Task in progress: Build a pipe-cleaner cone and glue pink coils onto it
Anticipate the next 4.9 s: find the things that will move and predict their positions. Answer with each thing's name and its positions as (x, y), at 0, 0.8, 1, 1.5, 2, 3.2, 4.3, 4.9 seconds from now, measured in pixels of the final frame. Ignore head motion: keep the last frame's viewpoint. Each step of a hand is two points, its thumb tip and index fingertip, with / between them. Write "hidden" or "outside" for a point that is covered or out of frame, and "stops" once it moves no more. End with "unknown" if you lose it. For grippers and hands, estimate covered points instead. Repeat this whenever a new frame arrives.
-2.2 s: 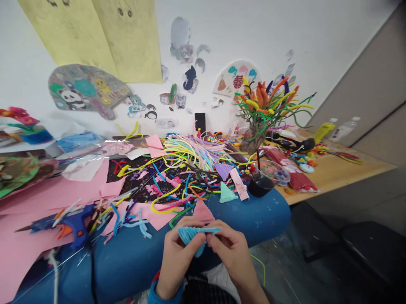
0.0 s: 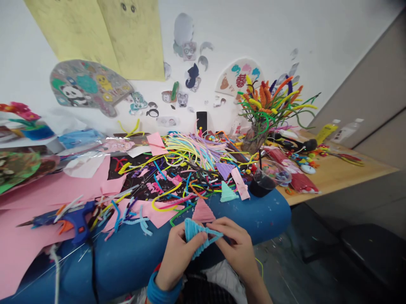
blue pipe-cleaner triangle: (199, 236) (195, 230) (201, 228) (204, 238) (200, 234) (204, 237) (194, 231) (203, 235)
left hand: (208, 231)/(204, 235) (202, 227)/(203, 231) (198, 234)/(202, 218) (212, 248)/(210, 247) (212, 240)/(209, 245) (206, 237)/(213, 229) (207, 235)/(200, 236) (181, 230)/(198, 207)
right hand: (210, 233)/(204, 228) (205, 234)/(203, 245) (214, 230)/(208, 237) (226, 238)/(210, 238) (216, 231)/(213, 234) (222, 242)/(208, 245) (209, 238)/(203, 246) (223, 235)/(214, 235)

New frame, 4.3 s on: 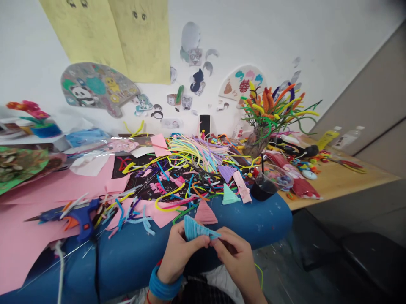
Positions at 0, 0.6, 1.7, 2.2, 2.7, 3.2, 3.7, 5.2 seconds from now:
blue pipe-cleaner triangle: (198, 231) (207, 235) (202, 236) (198, 234) (207, 241) (199, 236) (199, 234) (192, 229)
left hand: (211, 235)/(203, 236) (186, 229)/(202, 208) (217, 244)/(210, 246) (208, 233)/(206, 234) (187, 211)/(207, 213) (214, 247)/(206, 221) (215, 245)/(208, 238) (204, 225)/(199, 226)
right hand: (213, 239)/(206, 246) (227, 236)/(217, 236) (217, 236)/(213, 239) (211, 238)/(209, 238) (227, 242)/(216, 244) (221, 241)/(211, 241) (216, 234)/(213, 235) (207, 237)/(208, 250)

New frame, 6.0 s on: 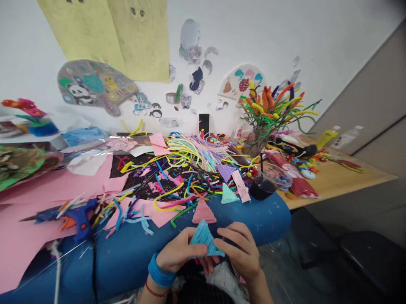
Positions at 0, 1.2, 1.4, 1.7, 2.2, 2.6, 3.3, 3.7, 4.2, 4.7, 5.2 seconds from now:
blue pipe-cleaner triangle: (204, 240) (191, 231) (190, 232) (194, 235) (203, 245) (198, 239) (191, 235) (202, 240) (199, 238) (192, 237) (195, 244)
left hand: (209, 251)/(216, 258) (207, 230)/(207, 229) (207, 231)/(207, 237) (208, 238)/(215, 233) (209, 244)/(214, 248) (213, 254)/(208, 242) (206, 236)/(201, 234) (172, 213)/(201, 216) (216, 258)/(208, 237) (211, 246)/(203, 238) (208, 244)/(207, 241)
right hand: (225, 244)/(214, 243) (210, 236)/(206, 244) (209, 238)/(206, 244) (212, 237)/(210, 240) (222, 245)/(211, 246) (215, 239)/(213, 240) (208, 240)/(207, 244) (225, 244)/(217, 245) (220, 245)/(212, 245) (213, 242)/(209, 246) (215, 245)/(211, 248)

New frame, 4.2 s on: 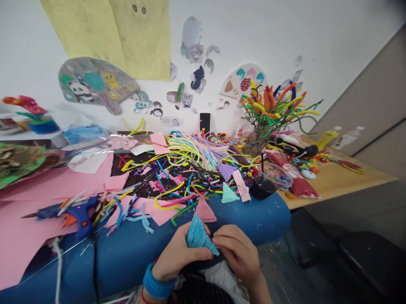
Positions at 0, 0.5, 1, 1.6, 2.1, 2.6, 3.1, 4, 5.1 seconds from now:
blue pipe-cleaner triangle: (199, 236) (192, 235) (195, 242) (203, 242) (196, 235) (191, 234) (197, 245) (192, 235) (198, 229)
left hand: (216, 256)/(209, 236) (212, 245)/(203, 237) (208, 243)/(207, 240) (203, 236)/(197, 211) (208, 249)/(199, 209) (207, 243)/(192, 208) (201, 250)/(191, 208) (200, 236)/(191, 218) (198, 223)/(201, 230)
right hand: (220, 243)/(212, 243) (213, 240)/(209, 245) (215, 243)/(211, 247) (222, 259)/(211, 251) (218, 248)/(209, 244) (214, 242)/(209, 244) (224, 249)/(215, 251) (214, 236)/(212, 238) (210, 214)/(215, 222)

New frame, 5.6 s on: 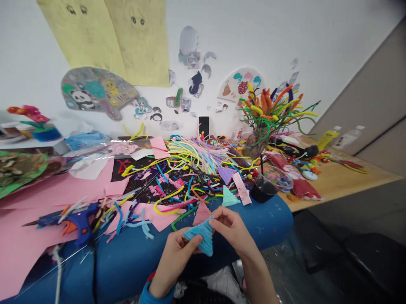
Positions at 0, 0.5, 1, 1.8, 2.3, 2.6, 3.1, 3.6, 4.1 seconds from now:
blue pipe-cleaner triangle: (202, 236) (201, 241) (214, 210) (205, 214) (207, 214) (199, 221) (199, 219) (199, 221) hidden
mint green pipe-cleaner triangle: (229, 198) (229, 198) (229, 198) (229, 198) (231, 204) (207, 219) stops
left hand: (204, 234)/(207, 235) (204, 237)/(205, 246) (200, 228)/(195, 211) (195, 225)/(202, 217) (198, 224)/(201, 217) stops
right hand: (208, 220)/(215, 223) (207, 233)/(210, 228) (212, 195)/(209, 194) (209, 199)/(203, 193) (226, 194)/(228, 191) (207, 207)/(212, 213) (207, 214)/(205, 211) (214, 222)/(205, 207) (211, 224)/(206, 209)

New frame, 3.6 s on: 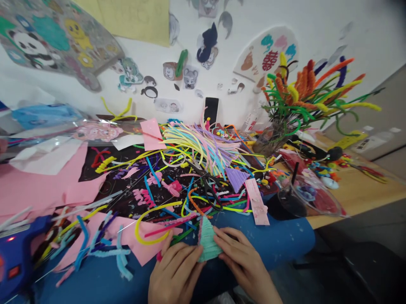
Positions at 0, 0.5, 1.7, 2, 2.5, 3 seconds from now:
blue pipe-cleaner triangle: (200, 253) hidden (205, 264) (201, 271) (185, 294) hidden
pink pipe-cleaner triangle: (200, 233) (201, 231) (201, 259) (197, 260) (184, 278) (180, 259)
mint green pipe-cleaner triangle: (209, 241) (210, 239) (211, 260) (205, 263) (191, 284) (191, 268)
left hand: (197, 257)/(202, 249) (199, 259)/(203, 247) (193, 236)/(200, 225) (187, 237)/(204, 231) (174, 232)/(183, 265) (176, 245)/(195, 260)
right hand: (221, 254)/(211, 236) (216, 255)/(211, 235) (216, 270)/(211, 252) (215, 287)/(205, 276) outside/(192, 295) outside/(186, 299)

